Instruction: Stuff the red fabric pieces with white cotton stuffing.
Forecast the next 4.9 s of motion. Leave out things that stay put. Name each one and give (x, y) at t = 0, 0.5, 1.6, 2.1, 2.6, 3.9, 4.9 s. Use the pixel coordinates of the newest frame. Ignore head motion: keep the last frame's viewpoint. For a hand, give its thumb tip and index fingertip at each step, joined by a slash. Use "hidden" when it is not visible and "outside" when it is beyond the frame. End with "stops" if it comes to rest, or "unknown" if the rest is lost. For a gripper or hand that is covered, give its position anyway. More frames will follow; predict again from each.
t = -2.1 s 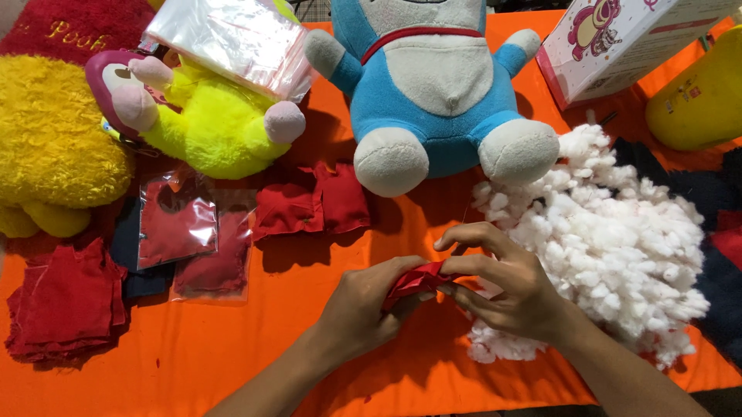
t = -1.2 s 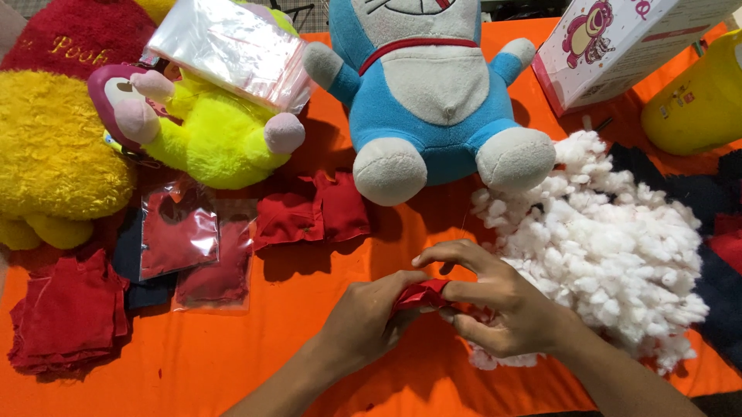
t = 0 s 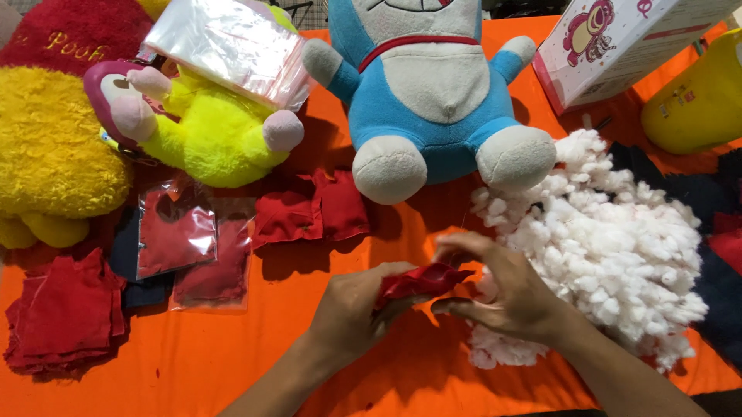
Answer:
red fabric pouch: (420, 284) (423, 270) (421, 277) (428, 272) (409, 265) (406, 270) (406, 271)
left hand: (418, 296)/(415, 270) (421, 294)/(410, 274) (422, 292)/(424, 270) (422, 285)/(422, 270) (410, 272)/(416, 250) (410, 273)/(415, 264) (412, 274)/(413, 264)
right hand: (436, 312)/(438, 241) (434, 301)/(427, 261) (432, 298)/(422, 277) (441, 287)/(439, 262) (459, 252)/(460, 227) (471, 256)/(451, 240) (457, 278)/(444, 244)

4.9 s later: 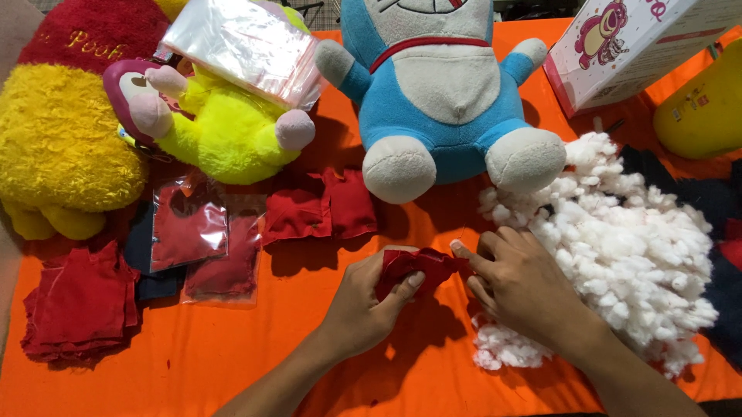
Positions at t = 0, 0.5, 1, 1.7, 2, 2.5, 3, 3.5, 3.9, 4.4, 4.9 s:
red fabric pouch: (416, 271) (418, 272) (423, 273) (422, 292) (420, 297) (424, 299) (426, 301) (417, 282) (404, 267) (420, 284) (422, 290)
small white cotton ball: (456, 246) (458, 245) (458, 245) (458, 245) (458, 245) (458, 245) (458, 245) (458, 245) (457, 258) (454, 276) hidden
left hand: (422, 274)/(423, 265) (421, 274)/(423, 267) (432, 283)/(428, 263) (445, 309)/(437, 291) (444, 311)/(433, 301) (440, 312)/(442, 285) (439, 311)/(442, 282) (426, 290)/(423, 269) (413, 269)/(403, 251) (435, 291)/(436, 262) (436, 298)/(437, 272)
right hand: (466, 280)/(453, 246) (477, 247)/(468, 227) (471, 262)/(472, 247) (453, 297)/(453, 284) (450, 307)/(449, 291) (448, 314)/(448, 294) (461, 313)/(456, 296) (488, 263)/(471, 242) (463, 271)/(455, 255) (463, 285)/(454, 273) (459, 297)/(450, 281)

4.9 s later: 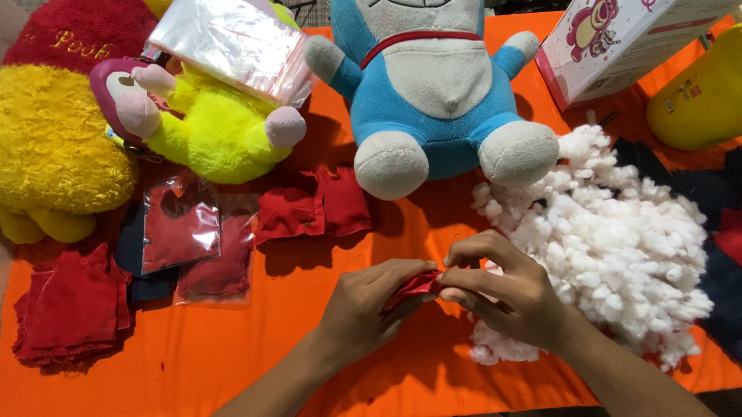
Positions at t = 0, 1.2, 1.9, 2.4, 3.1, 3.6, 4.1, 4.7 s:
right hand: (450, 294)/(442, 278) (472, 259)/(456, 221) (484, 249)/(460, 226) (467, 264)/(448, 232) (462, 251)/(454, 240) (452, 288)/(440, 277) (451, 286)/(438, 276) (439, 292)/(435, 275)

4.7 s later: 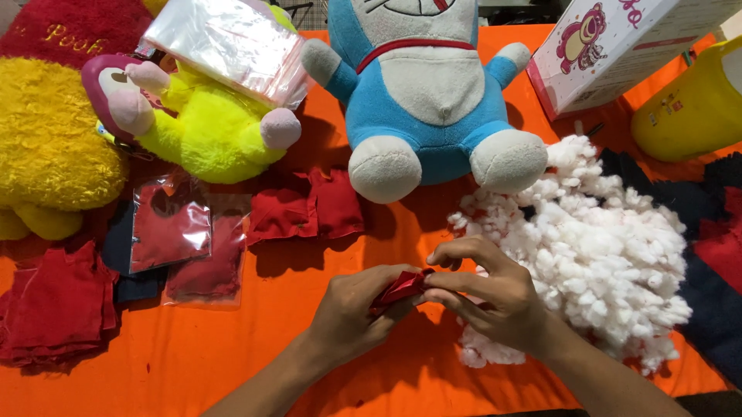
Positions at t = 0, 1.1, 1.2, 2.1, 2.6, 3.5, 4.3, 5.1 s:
red fabric pouch: (400, 291) (413, 294) (414, 294) (412, 292) (411, 298) (429, 277) (418, 282) (400, 266)
left hand: (421, 302)/(416, 273) (424, 306)/(428, 273) (423, 303)/(428, 275) (411, 299)/(423, 276) (416, 303)/(425, 278) (423, 295)/(418, 277) (424, 298)/(420, 277) (401, 271)/(409, 256)
right hand: (431, 293)/(427, 277) (435, 298)/(434, 287) (448, 304)/(436, 297) (446, 298)/(441, 281) (444, 301)/(448, 289) (443, 294)/(442, 267) (430, 313)/(429, 284) (455, 245)/(452, 210)

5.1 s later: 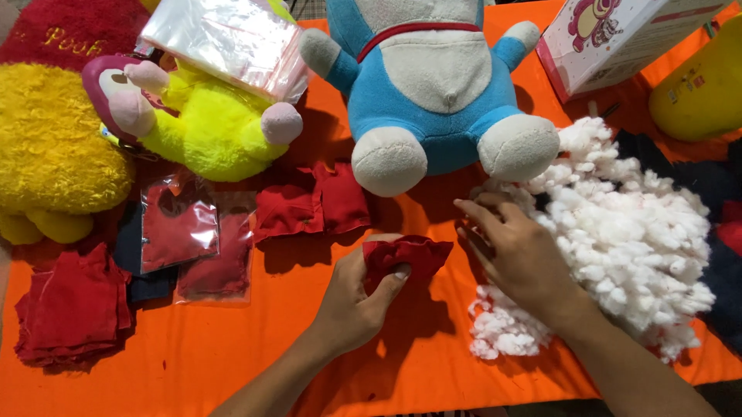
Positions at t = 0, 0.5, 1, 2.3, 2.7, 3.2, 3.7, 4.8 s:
red fabric pouch: (405, 261) (408, 264) (409, 263) (418, 290) stops
white cotton tuft: hidden (468, 215) hidden (448, 287) (443, 278) hidden hidden hidden
left hand: (405, 266)/(413, 249) (407, 271)/(414, 258) (409, 270)/(414, 262) (413, 300)/(434, 286) (438, 304)/(436, 289) (432, 304)/(435, 286) (437, 305)/(433, 276) (438, 300)/(438, 284)
right hand: (461, 237)/(458, 200) (472, 248)/(456, 217) (482, 237)/(460, 219) (451, 294)/(450, 278) (447, 289)/(449, 276) (447, 304)/(440, 290) (447, 298)/(437, 288) (463, 285)/(451, 270)

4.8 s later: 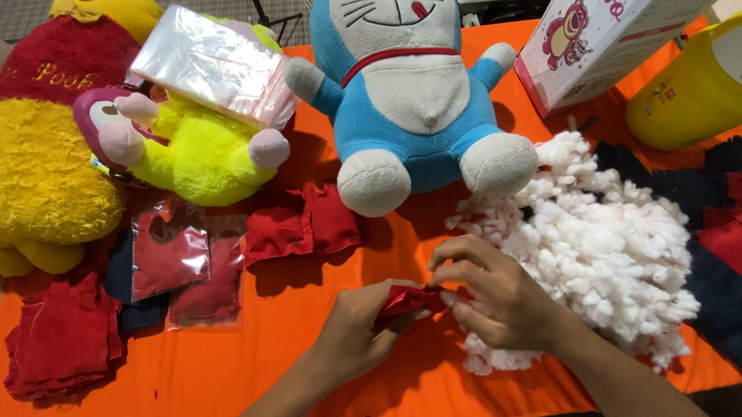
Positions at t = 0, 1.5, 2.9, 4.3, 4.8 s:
right hand: (448, 298)/(435, 283) (457, 258)/(446, 248) (434, 299)/(427, 290) (437, 316)/(414, 306) (435, 306)/(428, 290)

